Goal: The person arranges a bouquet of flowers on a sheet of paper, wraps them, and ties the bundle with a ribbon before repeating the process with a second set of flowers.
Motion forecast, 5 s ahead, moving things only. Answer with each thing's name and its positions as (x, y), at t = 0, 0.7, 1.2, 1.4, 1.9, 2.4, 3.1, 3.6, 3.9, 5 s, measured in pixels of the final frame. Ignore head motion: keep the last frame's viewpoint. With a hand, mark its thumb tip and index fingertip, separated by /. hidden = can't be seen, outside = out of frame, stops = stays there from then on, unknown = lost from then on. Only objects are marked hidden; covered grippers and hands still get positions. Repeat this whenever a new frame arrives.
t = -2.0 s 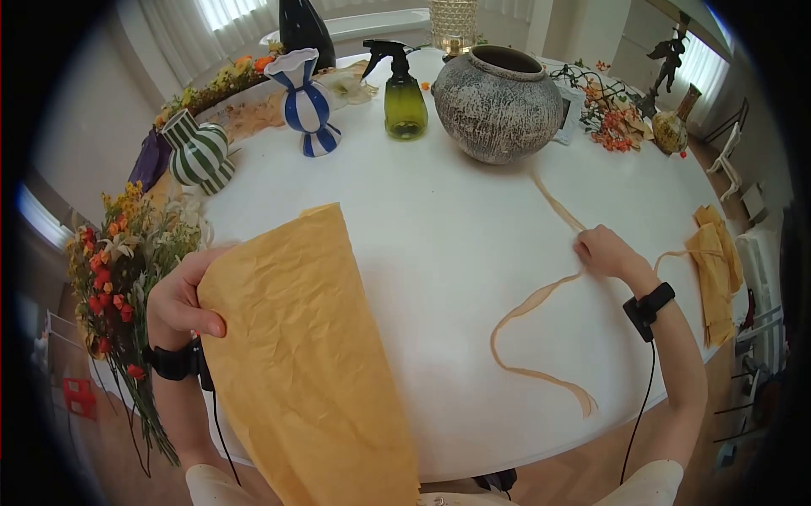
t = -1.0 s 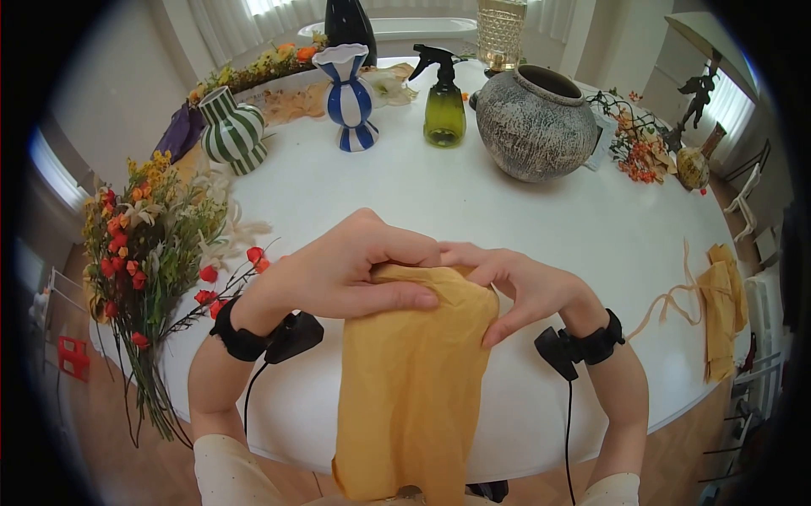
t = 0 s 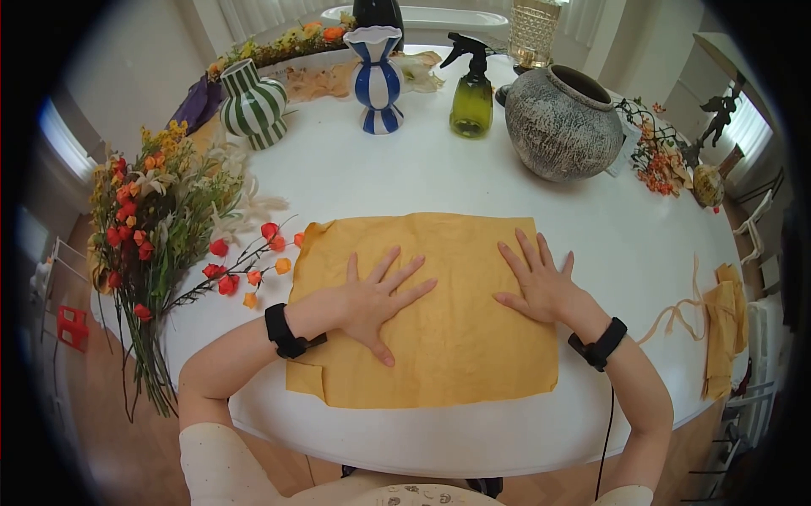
yellow wrapping paper sheet: (431, 314) (456, 336) stops
yellow flower stem: hidden hidden hidden hidden hidden (175, 220) (126, 96) (514, 163) (454, 182) (504, 225)
left hand: (384, 367)/(426, 284) (366, 379)/(420, 317) (128, 289)/(115, 274) (132, 300)/(126, 282) (173, 321)/(175, 292) (157, 289)/(159, 286) (140, 174)/(161, 171) (442, 325)/(447, 335) (454, 342)/(456, 346) (425, 394)/(442, 320)
right hand: (495, 298)/(506, 246) (452, 371)/(444, 306) unknown

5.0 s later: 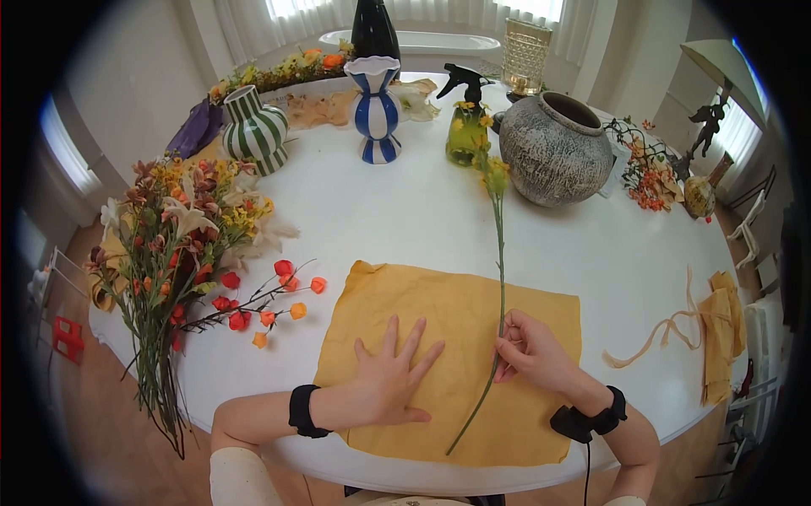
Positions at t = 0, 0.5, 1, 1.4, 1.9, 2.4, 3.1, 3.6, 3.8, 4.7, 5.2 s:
yellow wrapping paper sheet: (451, 362) (451, 364) (451, 364) (451, 364) (462, 379) (458, 378) stops
yellow flower stem: (499, 253) (497, 254) (503, 253) (504, 255) (486, 256) (478, 272) (455, 237) (299, 211) (260, 233) (292, 227) (292, 227)
branched cream lily stem: (177, 243) (177, 243) (177, 243) (177, 243) (177, 243) (177, 243) (177, 243) (177, 243) (177, 243) (168, 268) (145, 241)
left hand: (427, 415)/(441, 344) (290, 354)/(272, 326) (200, 351)/(190, 337) (274, 370)/(274, 356) (409, 462)/(438, 406) unknown
right hand: (495, 341)/(500, 342) (501, 345)/(509, 315) (513, 328)/(519, 283) (513, 328)/(521, 281) (482, 334)/(490, 320) (489, 329)/(492, 315) (444, 333)/(451, 319) (345, 355)/(342, 327) (371, 367)/(357, 337) (431, 359)/(419, 343) unknown

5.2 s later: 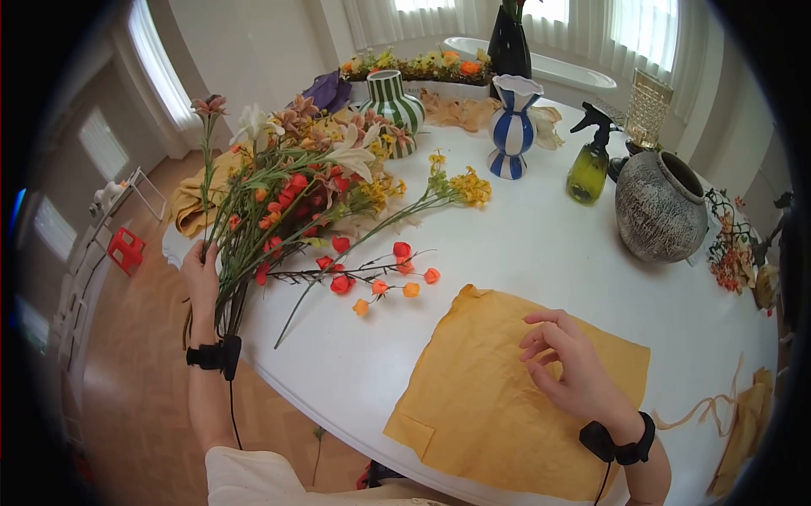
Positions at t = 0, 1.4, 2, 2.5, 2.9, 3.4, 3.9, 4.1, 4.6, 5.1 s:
branched cream lily stem: (260, 183) (159, 117) (560, 248) (561, 310) (560, 316) (563, 312) stops
pink orchid stem: hidden hidden hidden hidden hidden (365, 197) (316, 194) (282, 184) (221, 106) (234, 107)
left hand: (211, 242)/(207, 246) (183, 123)/(196, 128) (568, 332)/(576, 337) (492, 389)/(517, 353) (472, 393)/(517, 356) (355, 288)/(356, 254) (265, 259)/(258, 253) (255, 235)/(248, 233) (224, 199)/(239, 195) (237, 198)/(225, 175)

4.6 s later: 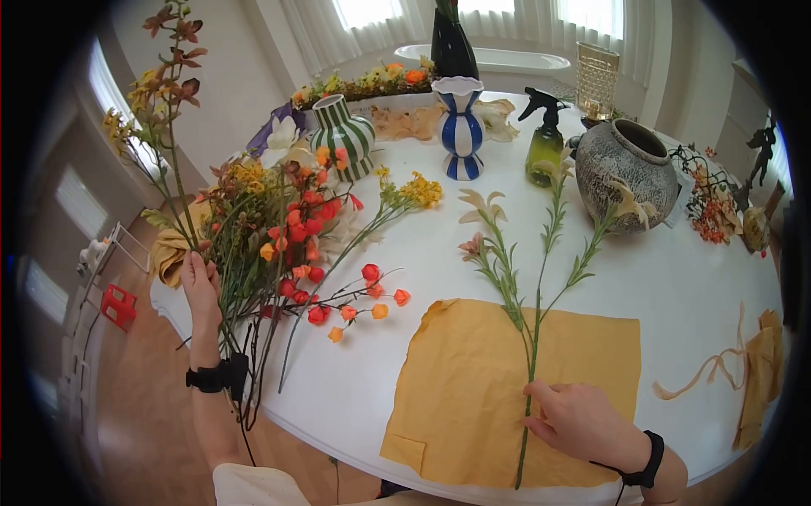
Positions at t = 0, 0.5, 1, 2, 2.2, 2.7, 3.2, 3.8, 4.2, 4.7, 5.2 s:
pink orchid stem: (175, 164) (186, 164) (140, 161) (172, 166) (221, 189) (246, 216) (149, 194) (259, 206) stops
red-orange blossom branch: (291, 259) (291, 259) (291, 259) (291, 259) (291, 259) (291, 259) (291, 259) (291, 259) (297, 268) (299, 201) (329, 203)
white flower stem: (266, 183) (266, 183) (266, 183) (266, 183) (266, 183) (266, 183) (266, 183) (266, 183) (266, 183) (361, 293) (434, 300)
left hand: (193, 251)/(206, 245) (205, 248)/(191, 228) (163, 211)/(156, 199) (180, 219)/(178, 216) (206, 231)/(201, 227) (234, 265)/(218, 265) (162, 206)/(159, 215) (263, 286)/(243, 255) (281, 316)/(267, 285) (223, 279)/(219, 283) (234, 279)/(223, 262)
right hand: (528, 423)/(543, 403) (532, 423)/(550, 406) (532, 426)/(537, 402) (518, 426)/(525, 404) (515, 429)/(521, 405) (515, 424)/(524, 400) (516, 425)/(525, 404) (343, 309)/(335, 298) (311, 297)/(316, 296) (323, 203)/(328, 198) (360, 205)/(361, 195)

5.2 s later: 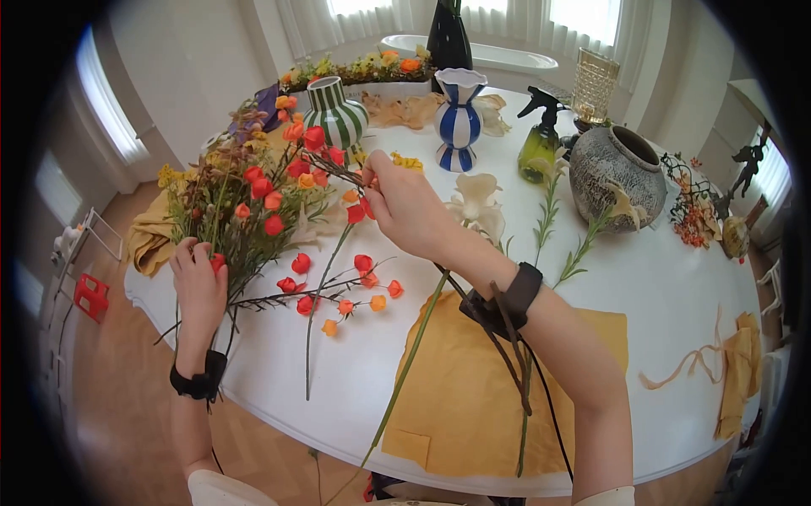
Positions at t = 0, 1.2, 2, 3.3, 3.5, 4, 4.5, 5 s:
red-orange blossom branch: (361, 183) (341, 151) (589, 114) (548, 252) (537, 246) (532, 262) stops
white flower stem: (437, 291) (320, 274) (277, 219) (391, 178) (433, 193) (548, 221) (550, 285) (531, 282)
left hand: (220, 268)/(209, 248) (248, 276)/(233, 266) (212, 285)/(212, 285) (386, 260)/(398, 282) (430, 281)/(442, 299) (561, 325)/(559, 328) (504, 349)/(510, 315) (463, 369)/(481, 318)
right hand: (371, 190)/(373, 179) (360, 174)/(344, 152) (592, 115)/(610, 112) (550, 274)/(557, 264) (536, 278)/(540, 255) (536, 379)/(523, 369) (539, 370)/(534, 377) (535, 367)/(546, 358)

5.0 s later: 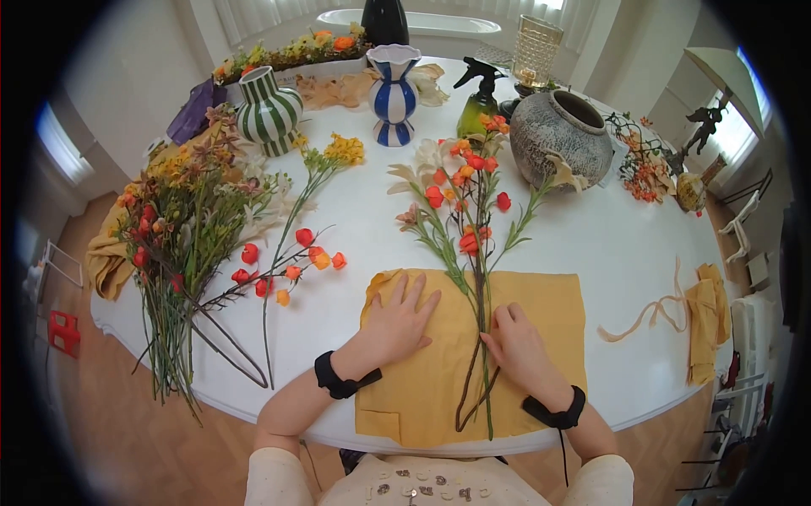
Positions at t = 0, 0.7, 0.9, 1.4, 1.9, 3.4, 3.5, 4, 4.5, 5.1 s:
yellow flower stem: (297, 209) (288, 212) (223, 145) (455, 175) (472, 225) stops
pink orchid stem: (193, 190) (193, 190) (193, 190) (193, 190) (193, 190) (159, 174) (152, 135) (209, 81) (421, 208) (477, 231)
left hand: (421, 341)/(431, 291) (271, 291)/(266, 297) (225, 265)/(239, 284) (492, 363)/(498, 363) (472, 332)/(479, 275) (167, 230)/(168, 231) (163, 217)/(163, 217) (236, 132)/(242, 135) (461, 318)/(462, 319) (494, 337)/(487, 325)
right hand: (489, 332)/(499, 323) (537, 364)/(546, 351) (536, 366)/(544, 354) (489, 383)/(481, 351) (484, 365)/(491, 335) (509, 389)/(512, 379) (508, 390)/(510, 381) (505, 392)/(507, 382) (488, 395)/(486, 373) (485, 390)/(487, 367)

